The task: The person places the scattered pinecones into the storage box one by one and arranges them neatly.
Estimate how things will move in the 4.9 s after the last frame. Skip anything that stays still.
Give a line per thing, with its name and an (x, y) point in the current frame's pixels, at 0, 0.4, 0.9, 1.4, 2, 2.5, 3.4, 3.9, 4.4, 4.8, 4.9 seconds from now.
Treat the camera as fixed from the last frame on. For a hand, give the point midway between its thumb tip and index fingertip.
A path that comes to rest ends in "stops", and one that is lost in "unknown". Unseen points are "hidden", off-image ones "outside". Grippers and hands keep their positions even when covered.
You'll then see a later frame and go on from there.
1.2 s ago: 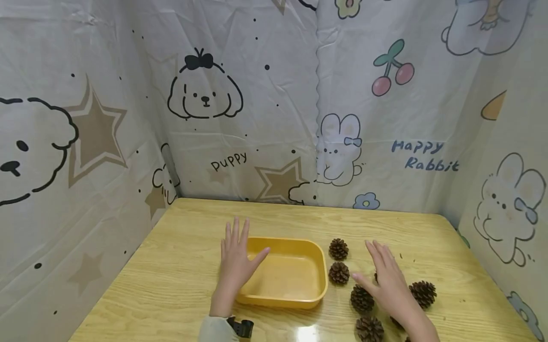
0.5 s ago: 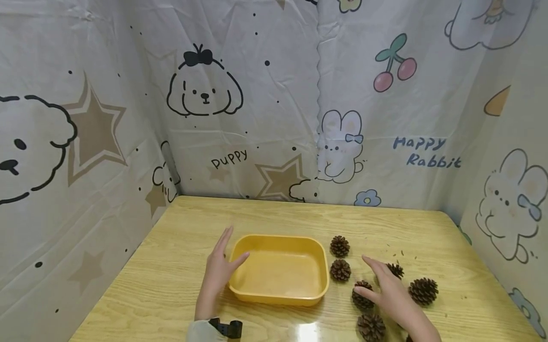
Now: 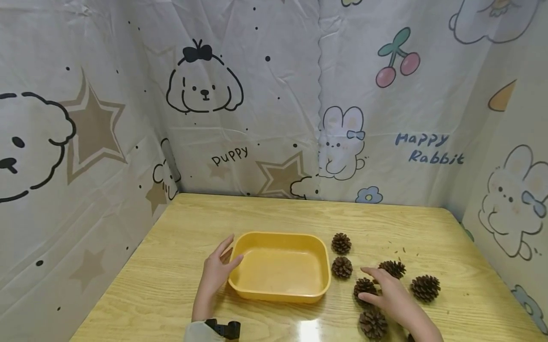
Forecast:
dark brown pinecone: (366, 292) (366, 290) (366, 291) (367, 283) (362, 271) (350, 266) (329, 261) (311, 257) (297, 257) (288, 257) (286, 257)
right hand: (354, 278) (354, 284) (354, 285) (357, 276) (352, 262) (343, 259) (320, 254) (305, 251) (291, 251) (282, 252) (281, 251)

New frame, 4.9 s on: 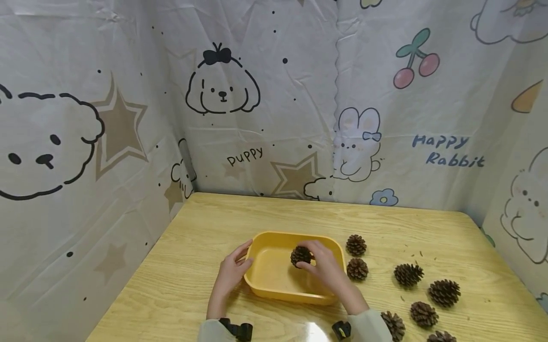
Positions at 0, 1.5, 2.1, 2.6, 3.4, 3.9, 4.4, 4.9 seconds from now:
dark brown pinecone: (301, 256) (272, 255) stops
right hand: (296, 251) (267, 252) (269, 251) (270, 249) (292, 248) (320, 244) (348, 245) (352, 256)

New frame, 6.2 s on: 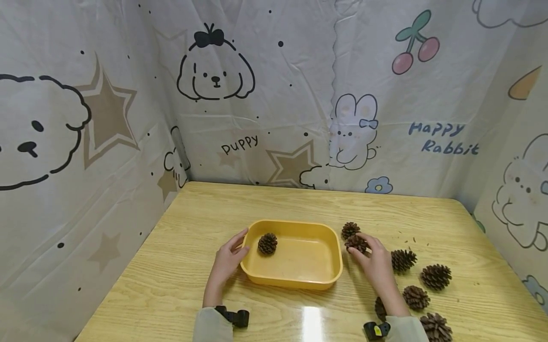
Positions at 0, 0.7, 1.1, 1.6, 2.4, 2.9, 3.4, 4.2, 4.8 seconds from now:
small round brown pinecone: (356, 245) (355, 241) (350, 238) (340, 236) (317, 236) (305, 237) (294, 240) (287, 244) (285, 245)
right hand: (350, 238) (350, 235) (346, 232) (335, 231) (313, 231) (300, 233) (290, 236) (282, 240) (279, 242)

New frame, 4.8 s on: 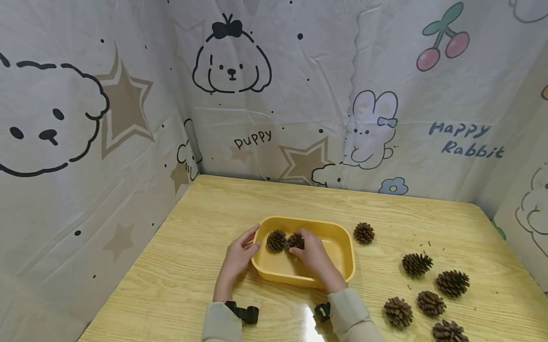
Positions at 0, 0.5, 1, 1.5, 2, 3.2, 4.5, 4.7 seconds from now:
brown open-scaled pinecone: (398, 313) (398, 313) (398, 313) (398, 313) (398, 313) (398, 313) (401, 304) (397, 298)
right hand: (291, 239) (291, 236) (301, 233) (319, 237) (341, 246) (383, 288) (390, 296) (388, 290)

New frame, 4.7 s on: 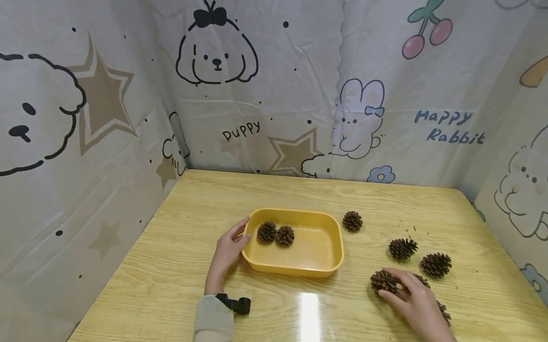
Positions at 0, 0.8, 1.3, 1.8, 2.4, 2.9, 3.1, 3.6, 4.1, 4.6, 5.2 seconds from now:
brown open-scaled pinecone: (384, 283) (370, 261) (356, 249) (334, 239) (318, 235) (310, 233) (308, 233) (304, 236) stops
right hand: (376, 276) (364, 256) (351, 244) (330, 235) (314, 230) (306, 227) (303, 229) (299, 231) (296, 231) (300, 227) (310, 228)

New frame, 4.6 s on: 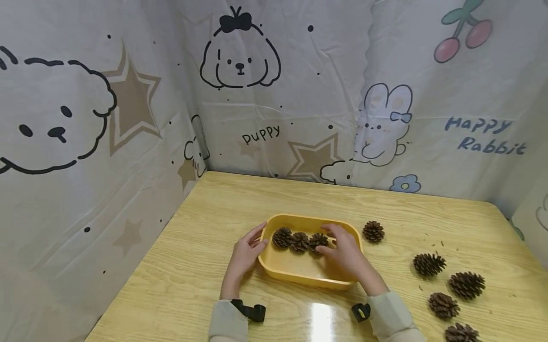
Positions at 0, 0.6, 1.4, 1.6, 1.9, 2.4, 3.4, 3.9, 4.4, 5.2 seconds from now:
large brown pinecone: (462, 334) (462, 334) (462, 334) (462, 334) (462, 334) (462, 334) (467, 339) (465, 339) (463, 333) (443, 306)
right hand: (318, 235) (329, 236) (373, 250) (383, 256) (399, 265) (432, 286) (448, 321) (448, 324) (446, 319) (432, 296)

